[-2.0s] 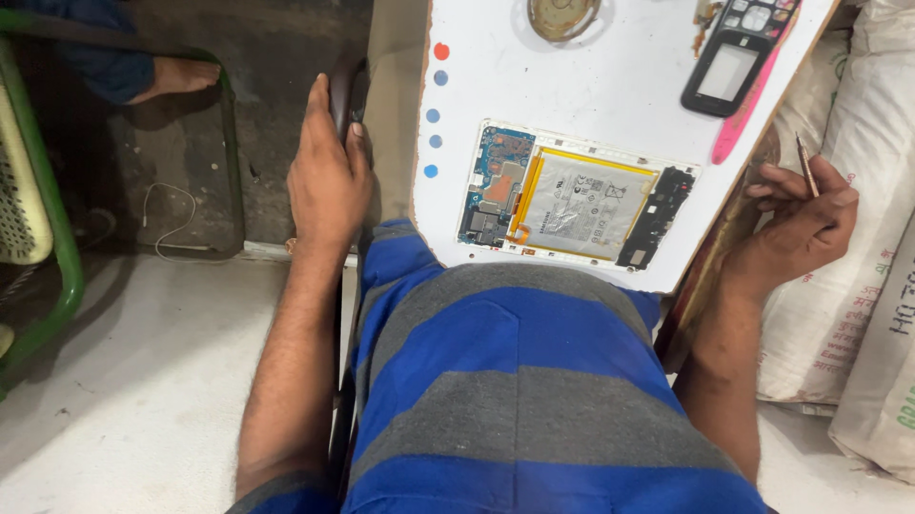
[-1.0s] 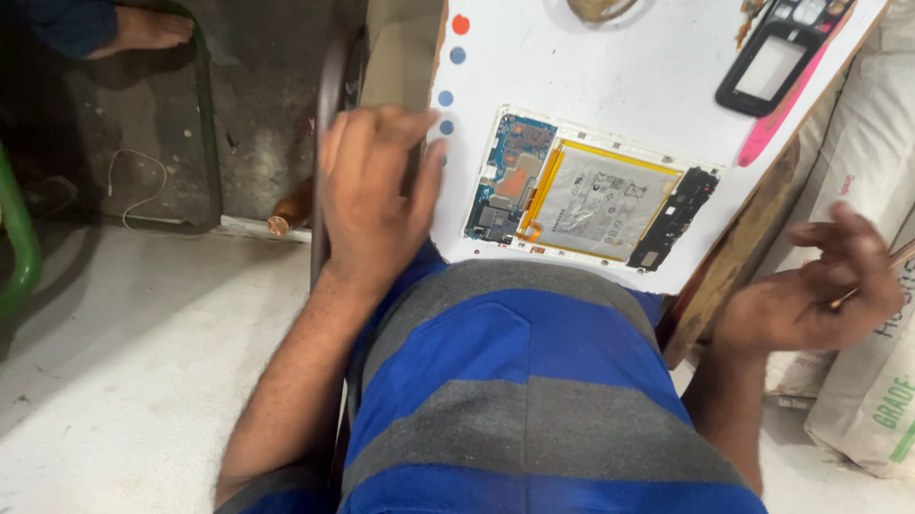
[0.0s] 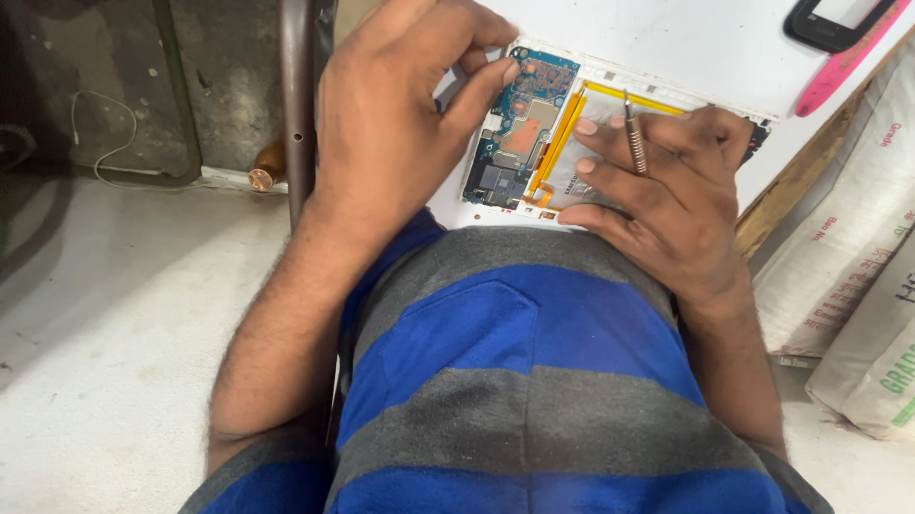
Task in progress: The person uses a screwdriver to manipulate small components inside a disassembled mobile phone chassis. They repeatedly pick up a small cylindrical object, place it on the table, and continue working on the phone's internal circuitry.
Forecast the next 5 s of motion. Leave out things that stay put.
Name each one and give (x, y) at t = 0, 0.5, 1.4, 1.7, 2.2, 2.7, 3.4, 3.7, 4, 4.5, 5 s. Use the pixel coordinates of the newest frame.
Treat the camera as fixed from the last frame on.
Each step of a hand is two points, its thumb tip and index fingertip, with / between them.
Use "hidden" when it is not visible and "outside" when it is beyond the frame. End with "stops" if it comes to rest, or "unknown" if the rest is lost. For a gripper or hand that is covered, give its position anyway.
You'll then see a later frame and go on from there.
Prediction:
opened white tablet with exposed battery: (608, 143) (611, 138) (569, 151) (569, 151) (569, 151) (569, 151) (569, 151) (569, 151) (569, 151) (569, 151) (581, 163)
copper-colored precision screwdriver: (636, 146) (641, 140) hidden hidden outside (898, 141) (894, 163) (858, 178) (847, 185) (832, 177) (874, 182)
left hand: (510, 65)/(496, 37) (508, 68)/(500, 27) (317, 50)/(277, 20) (318, 49)/(278, 15) (320, 55)/(278, 23) (334, 38)/outside (621, 39)/outside (553, 124)/(547, 5) (554, 149)/(565, 40) (557, 164)/(571, 66) (561, 178)/(591, 94)
right hand: (557, 221)/(586, 169) (556, 211)/(588, 168) outside unknown

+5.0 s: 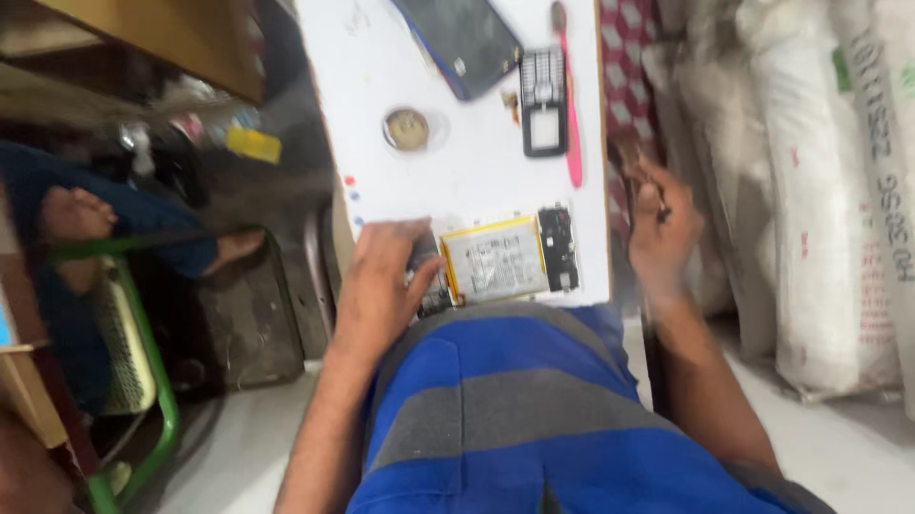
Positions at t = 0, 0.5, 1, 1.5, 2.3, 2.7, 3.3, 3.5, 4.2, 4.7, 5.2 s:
opened white tablet with exposed battery: (493, 260) (491, 272) (490, 264) (497, 271) (509, 282) (512, 272) (516, 268) (516, 273) (521, 266) (522, 264) (526, 237)
copper-colored precision screwdriver: (665, 197) (652, 198) (634, 201) (617, 198) (618, 198) (640, 199) (618, 221) (618, 226) (661, 234) (647, 251) (643, 213)
left hand: (435, 268)/(420, 224) (432, 290)/(420, 234) (422, 264)/(415, 229) (419, 271)/(413, 241) (411, 278)/(415, 267) (399, 281)/(406, 276) (431, 291)/(426, 265) (436, 292)/(432, 282) (428, 287)/(435, 279) (430, 278)/(434, 270) (430, 253)/(430, 240)
right hand: (643, 190)/(643, 169) (628, 209)/(623, 195) (563, 247)/(591, 203) (542, 252)/(577, 194) (570, 248)/(588, 220) (577, 252)/(597, 232) (570, 257)/(573, 258) (564, 259)/(571, 254) (576, 298)/(603, 244) (547, 297)/(605, 230) (554, 244)/(601, 214)

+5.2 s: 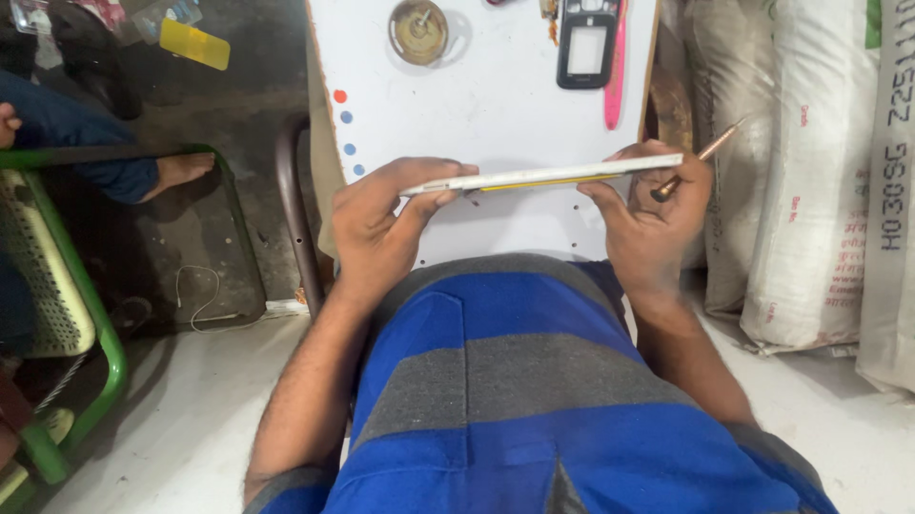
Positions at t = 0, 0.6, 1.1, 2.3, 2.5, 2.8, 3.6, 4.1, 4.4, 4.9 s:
opened white tablet with exposed battery: (540, 176) (527, 190) (527, 196) (528, 198) (529, 197) (526, 196) (530, 199) (541, 201) stops
copper-colored precision screwdriver: (701, 157) (658, 172) (653, 170) (648, 183) (652, 183) (652, 180) (674, 162) (682, 162) (677, 186) (677, 186)
left hand: (449, 187)/(451, 171) (449, 154)/(442, 138) (452, 154)/(445, 139) (478, 182)/(448, 153) (476, 182)/(448, 155) (474, 177)/(444, 148) (478, 173)/(446, 132) (492, 187)/(459, 132) (489, 194)/(458, 147) (493, 203)/(458, 158)
right hand: (585, 187)/(651, 154) (583, 180)/(629, 132) (579, 183)/(619, 142) (577, 188)/(609, 160) (577, 180)/(611, 161) (577, 178)/(610, 157) (586, 197)/(618, 141) (597, 190)/(628, 139) (591, 197)/(629, 155) (596, 195)/(627, 174)

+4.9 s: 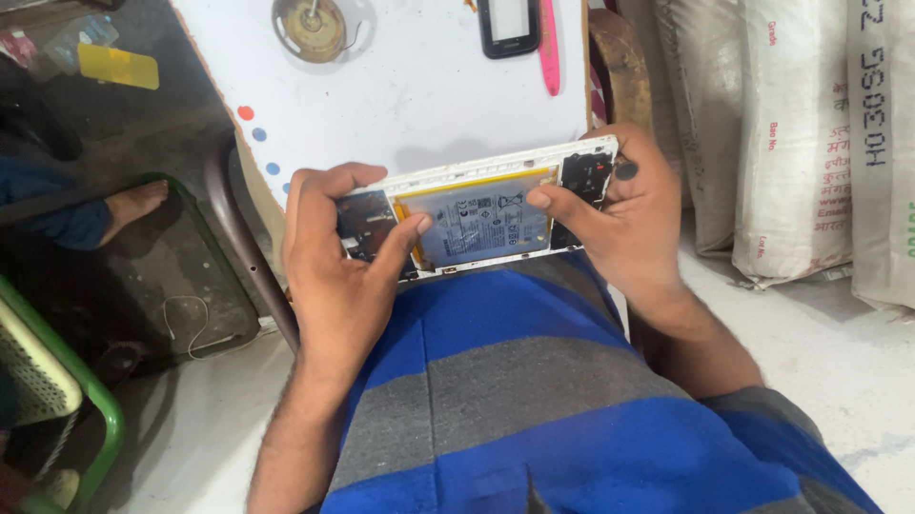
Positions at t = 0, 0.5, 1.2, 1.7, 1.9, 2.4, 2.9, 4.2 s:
opened white tablet with exposed battery: (480, 214) (480, 211) (478, 220) (476, 215) (475, 214) (477, 212) (473, 213) (520, 230)
copper-colored precision screwdriver: (625, 168) (626, 171) (626, 170) (618, 162) (613, 163) (607, 167) (601, 168) (835, 165)
left hand: (425, 221)/(373, 182) (422, 214)/(380, 176) (425, 211)/(379, 185) (407, 206)/(377, 160) (418, 219)/(378, 161) (424, 217)/(377, 173) (421, 224)/(369, 156) (475, 351)/(521, 264)
right hand: (538, 192)/(570, 162) (543, 181)/(570, 163) (527, 187)/(571, 151) (537, 184)/(569, 152) (524, 203)/(563, 150) (512, 223)/(564, 140) (528, 218)/(558, 148) (639, 204)/(672, 118)

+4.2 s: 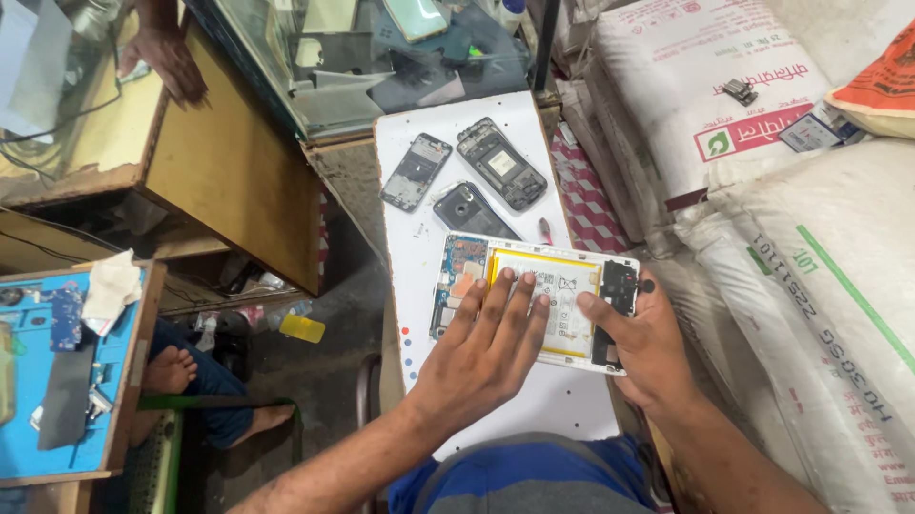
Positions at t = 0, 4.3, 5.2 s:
copper-colored precision screwdriver: (646, 286) (676, 220) (676, 221)
right hand: (582, 298)/(592, 275) (663, 205)/(657, 220) (659, 207)/(650, 217)

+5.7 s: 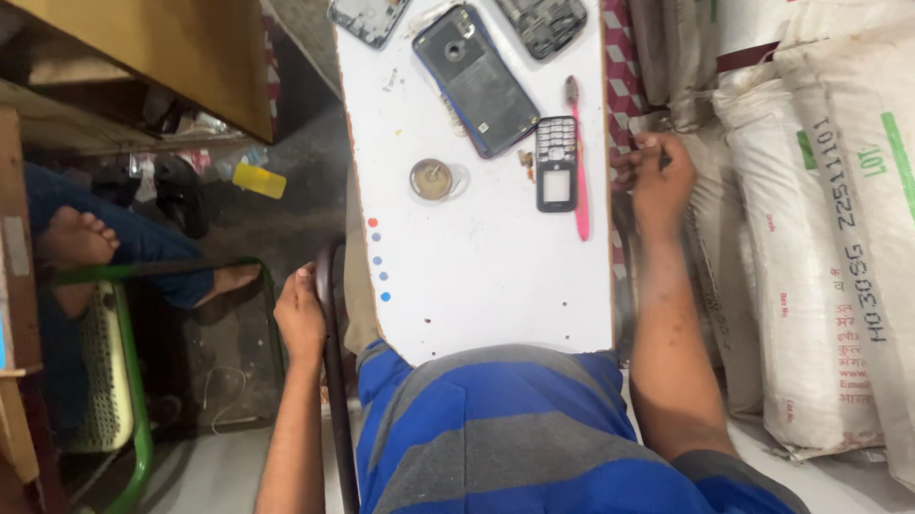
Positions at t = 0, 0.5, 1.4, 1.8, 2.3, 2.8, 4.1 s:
copper-colored precision screwdriver: (663, 157) (647, 146) hidden hidden hidden hidden hidden
left hand: (303, 272)/(312, 270) (350, 357)/(334, 354) (373, 365)/(353, 358) (374, 366)/(361, 364) (377, 368)/(362, 364) (381, 367)/(362, 360) (374, 365)/(360, 361)
right hand: (649, 134)/(636, 139) (628, 129)/(626, 140) (604, 148)/(605, 119) (601, 149)/(605, 114) (605, 143)/(601, 121) (610, 132)/(601, 123) (606, 139)/(605, 111)

